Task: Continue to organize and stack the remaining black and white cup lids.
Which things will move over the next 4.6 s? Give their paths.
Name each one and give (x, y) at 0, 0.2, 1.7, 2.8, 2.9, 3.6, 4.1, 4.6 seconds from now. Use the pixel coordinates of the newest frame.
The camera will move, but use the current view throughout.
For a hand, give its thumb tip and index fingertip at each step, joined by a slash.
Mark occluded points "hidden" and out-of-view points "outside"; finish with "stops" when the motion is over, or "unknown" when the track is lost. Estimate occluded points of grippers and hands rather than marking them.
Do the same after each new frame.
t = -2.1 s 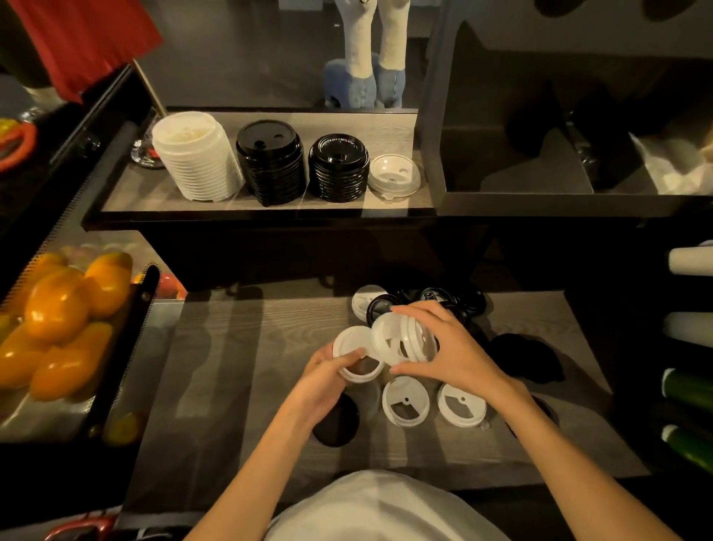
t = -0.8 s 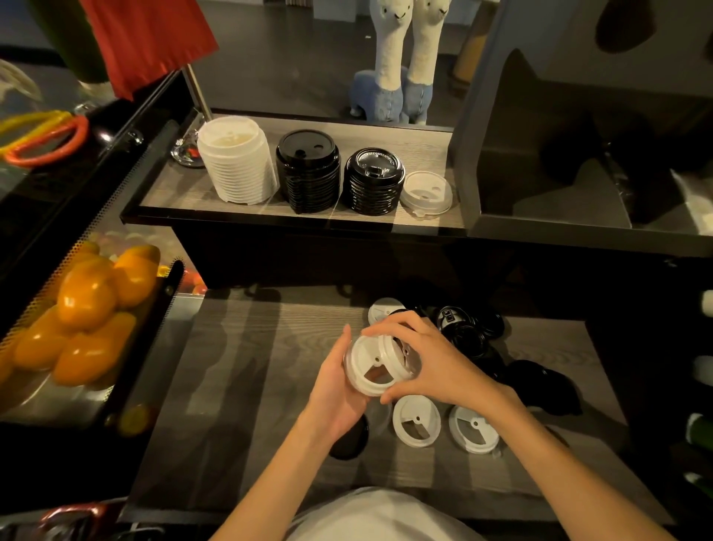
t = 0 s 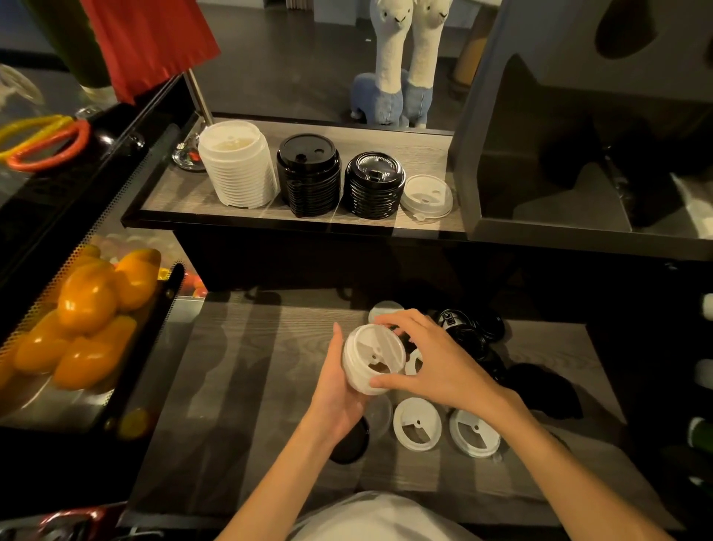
white cup lids: (368, 365) (367, 369) (363, 364) (228, 124) (223, 119) (219, 135) stops
white cup lids: (377, 354) (375, 358) (365, 359) (238, 112) (231, 108) (222, 127) stops
left hand: (339, 330)/(385, 337) (345, 337)/(383, 340) (349, 334)/(373, 330) (192, 149)/(184, 148) (230, 169)/(192, 143) (246, 175)/(209, 130) (244, 167)/(210, 129) (229, 179)/(187, 147)
right hand: (369, 385)/(371, 318) (383, 389)/(370, 311) (374, 388)/(355, 322) (241, 148)/(237, 74) (231, 139)/(235, 81) (231, 148)/(217, 115) (234, 152)/(214, 121) (260, 145)/(252, 103)

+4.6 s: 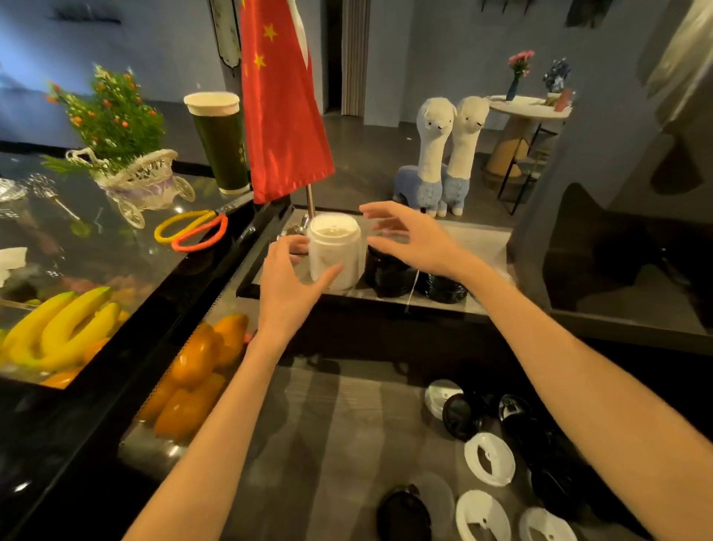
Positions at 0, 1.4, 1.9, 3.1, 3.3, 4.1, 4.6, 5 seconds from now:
flat black cup lid: (403, 516) (412, 442) (470, 445) (498, 364) (498, 363) (498, 357) (497, 360) (491, 355)
translucent cup lid: (432, 499) (452, 440) (486, 389) (494, 272) (493, 272) (498, 286) stops
left hand: (340, 268)/(309, 241) (408, 439)/(411, 402) (472, 368)/(479, 378) (474, 298)/(475, 292) (476, 298)/(474, 291) (480, 297)/(488, 290) (478, 298)/(487, 290) (460, 294)/(467, 291)
right hand: (369, 243)/(363, 212) (449, 470)/(446, 406) (498, 410)/(469, 350) (497, 285)/(487, 249) (494, 285)/(481, 249) (492, 291)/(491, 264) (481, 295)/(501, 277) (484, 270)/(496, 258)

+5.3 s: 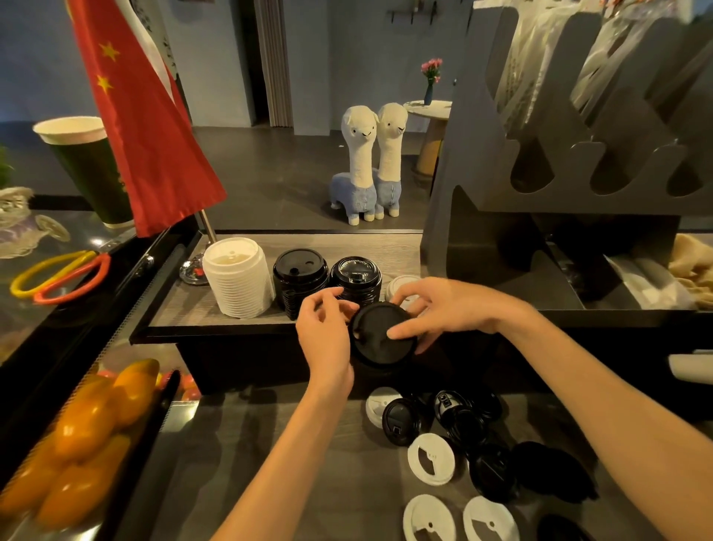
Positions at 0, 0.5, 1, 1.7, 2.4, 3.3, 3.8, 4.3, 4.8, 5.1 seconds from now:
flat black cup lid: (383, 334) (340, 272) (305, 245) (299, 264) stops
white cup lids: (429, 520) (429, 520) (429, 520) (429, 520) (429, 520) (434, 527) (401, 497) (419, 482) (437, 487) (446, 491)
white cup lids: (431, 458) (431, 458) (431, 458) (431, 458) (431, 458) (426, 458) (432, 472) (440, 460) (447, 451) (450, 456)
left hand: (329, 292)/(340, 288) (326, 281)/(330, 280) (261, 282)/(264, 275) (275, 293)/(270, 274) (271, 300)/(269, 283) outside/(421, 486) (412, 530)/(382, 472) (411, 471)/(405, 452) (410, 451)/(428, 444) (427, 459)/(434, 443)
right hand: (393, 334)/(388, 317) (338, 283)/(330, 238) (311, 258)/(296, 217) (301, 270)/(292, 242) (306, 268)/(301, 229) (425, 483)/(423, 424) (432, 505)/(424, 443) (438, 494)/(425, 425) (448, 489)/(428, 411) (453, 497)/(429, 412)

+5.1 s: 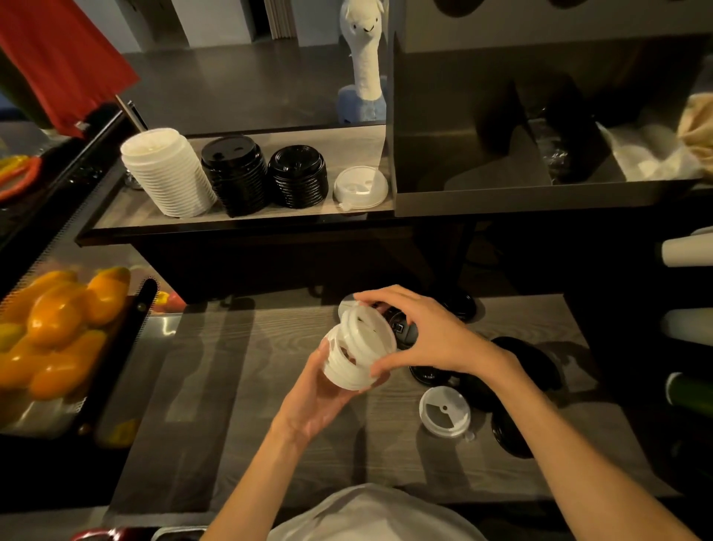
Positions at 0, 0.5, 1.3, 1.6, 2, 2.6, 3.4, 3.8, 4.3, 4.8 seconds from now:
white cup lids: (349, 360) (353, 362) (348, 354) (347, 354) (336, 345) (280, 294) (106, 124) (129, 126) (133, 141) (122, 137)
white cup lids: (368, 335) (362, 351) (356, 346) (356, 346) (344, 339) (295, 290) (135, 124) (144, 117) (142, 133) (137, 132)
left hand: (345, 338)/(370, 329) (340, 340)/(370, 339) (317, 331)/(360, 335) (321, 327)/(358, 334) (306, 324)/(350, 325) (258, 291)/(319, 286) (98, 127)/(135, 114) (162, 173)/(112, 140) (170, 182)/(134, 149) (148, 180)/(103, 158)
right hand: (369, 371)/(357, 297) (364, 390)/(347, 317) (353, 388)/(340, 310) (352, 388)/(338, 311) (340, 381)/(327, 303) (285, 330)/(279, 254) (132, 165)/(98, 84) (139, 151)/(127, 99) (140, 164)/(118, 121) (134, 144)/(115, 70)

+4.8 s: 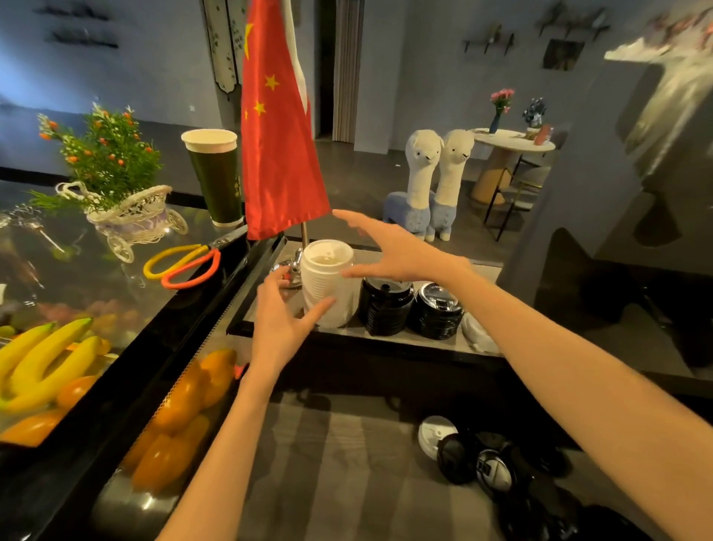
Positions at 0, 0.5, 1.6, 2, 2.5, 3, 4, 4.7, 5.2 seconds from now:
white cup lid: outside outside outside outside outside outside (565, 396) (529, 343) (532, 352)
black flip-tab cup lid: hidden (538, 532) (540, 520) outside outside outside (525, 431) (481, 373) (480, 366)
translucent cup lid: hidden hidden outside outside outside outside (529, 385) (493, 331) (493, 330)
left hand: (336, 302)/(290, 270) (451, 453)/(445, 442) (527, 534)/(506, 512) outside/(493, 519) outside outside (473, 364)/(510, 374) (465, 334)/(476, 341) (468, 331)/(476, 337)
right hand: (342, 275)/(337, 213) (497, 439)/(493, 392) outside outside outside outside (526, 409)/(510, 345) (485, 335)/(520, 326) (478, 340)/(518, 334)

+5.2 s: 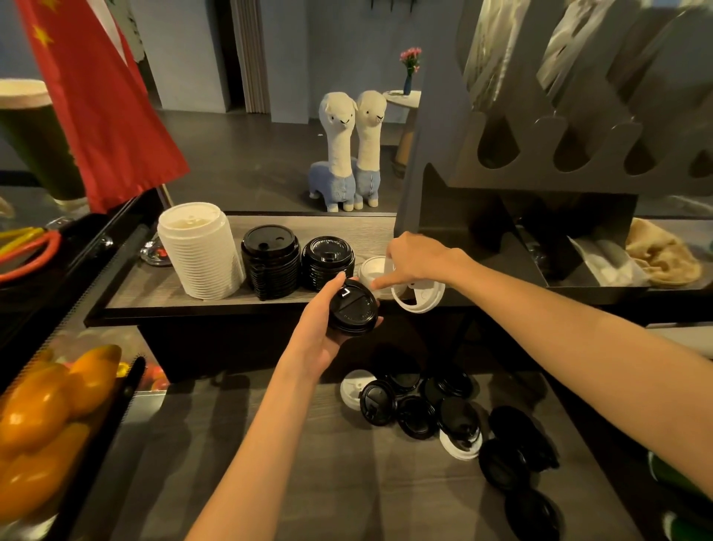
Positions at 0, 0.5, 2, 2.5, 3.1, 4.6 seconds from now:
white cup lid: (418, 289) (414, 291) (222, 242) (189, 211) stops
black flip-tab cup lid: (352, 307) (346, 313) (227, 288) (141, 281) (142, 284) (327, 246)
left hand: (348, 276)/(362, 283) (342, 281)/(356, 292) (199, 241)/(229, 228) (81, 238)/(152, 235) (87, 253)/(150, 241) (311, 279)/(304, 258)
right hand: (369, 286)/(404, 274) (367, 281)/(408, 267) (226, 253)/(212, 203) (196, 221)/(171, 174) (195, 225)/(168, 189) (331, 251)/(321, 218)

